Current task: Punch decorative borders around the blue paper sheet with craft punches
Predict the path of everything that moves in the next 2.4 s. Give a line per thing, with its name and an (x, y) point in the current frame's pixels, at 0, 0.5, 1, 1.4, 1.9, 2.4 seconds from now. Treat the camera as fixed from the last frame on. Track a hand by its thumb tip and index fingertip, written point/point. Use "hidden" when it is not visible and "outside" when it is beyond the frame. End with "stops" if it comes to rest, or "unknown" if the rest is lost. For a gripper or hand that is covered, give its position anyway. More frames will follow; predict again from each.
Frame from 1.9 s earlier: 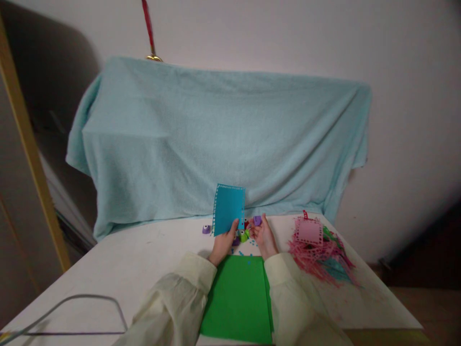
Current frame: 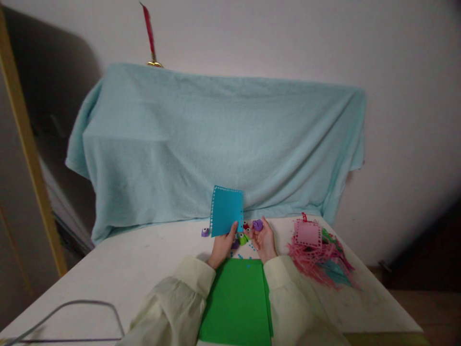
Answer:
purple craft punch: (258, 225) (251, 226) (248, 228) stops
right hand: (265, 217)/(254, 226) (254, 219)/(252, 226) (250, 221)/(248, 229) stops

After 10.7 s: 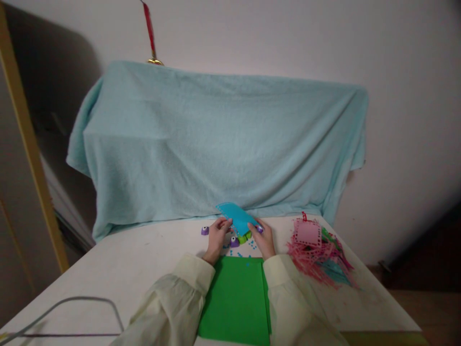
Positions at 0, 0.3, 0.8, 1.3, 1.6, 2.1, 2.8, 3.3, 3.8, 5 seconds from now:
blue paper sheet: (238, 217) (240, 215) (242, 212) (244, 211) (243, 211) (244, 210) (246, 210) (248, 208) (247, 208) (238, 214)
left hand: (232, 221)/(230, 221) (230, 220)/(230, 221) (230, 219)/(230, 219) (226, 218)/(226, 216) (227, 218)/(226, 217) (227, 219)/(226, 218) (230, 220)/(229, 219) (235, 223)/(236, 224) (237, 225)/(238, 227) (245, 231)/(246, 228)

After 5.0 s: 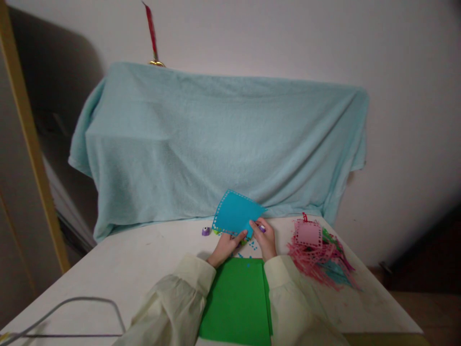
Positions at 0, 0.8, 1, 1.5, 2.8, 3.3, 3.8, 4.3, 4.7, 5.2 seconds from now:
blue paper sheet: (238, 214) (231, 208) (229, 207) (226, 205) (231, 205) (230, 206) (232, 206) stops
purple craft punch: (262, 228) (258, 227) (253, 224) (253, 221) (250, 229) (246, 230) (246, 233) stops
left hand: (246, 231)/(247, 229) (240, 226)/(240, 220) (239, 225)/(238, 217) (238, 223)/(240, 221) (240, 226)/(243, 223) (240, 225)/(243, 225) (240, 226)/(243, 230) (240, 226)/(243, 230) (242, 227)/(243, 236) (241, 228)/(243, 237)
right hand: (254, 222)/(253, 225) (261, 221)/(254, 213) (257, 220)/(257, 211) (252, 222)/(252, 213) (250, 222)/(249, 228) (246, 224)/(246, 230) (245, 225)/(243, 230) stops

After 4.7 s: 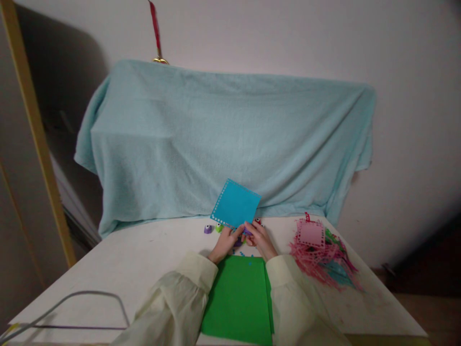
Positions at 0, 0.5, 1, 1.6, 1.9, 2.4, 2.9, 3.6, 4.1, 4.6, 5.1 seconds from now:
blue paper sheet: (236, 205) (236, 205) (233, 204) (235, 205) (234, 206) (232, 203) (222, 213) (228, 212) (226, 212) stops
left hand: (244, 226)/(245, 235) (243, 226)/(245, 236) (242, 224)/(244, 224) (243, 226)/(245, 228) (243, 226)/(245, 229) (240, 222)/(243, 224) (237, 222)/(237, 230) (236, 222)/(238, 228) unknown
right hand: (247, 224)/(245, 228) (247, 225)/(244, 227) (248, 224)/(246, 228) (251, 221)/(250, 228) (250, 222)/(249, 227) (259, 218)/(254, 227) (257, 220)/(254, 224) (253, 223)/(254, 226) (253, 224)/(254, 228) (250, 228)/(253, 234) (252, 226)/(252, 227)

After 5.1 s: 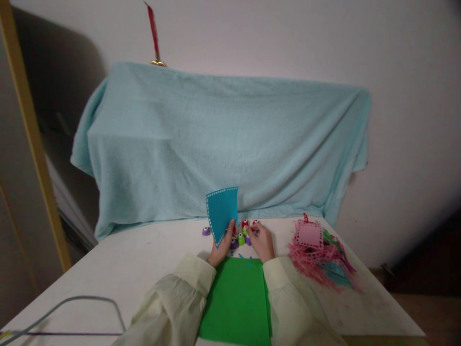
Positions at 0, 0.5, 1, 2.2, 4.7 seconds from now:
blue paper sheet: (222, 212) (220, 213) (220, 213) (212, 212) hidden
right hand: (250, 228)/(250, 229) (255, 225)/(253, 216) (255, 224)/(254, 218) (240, 241)/(242, 234) (251, 223)/(252, 217)

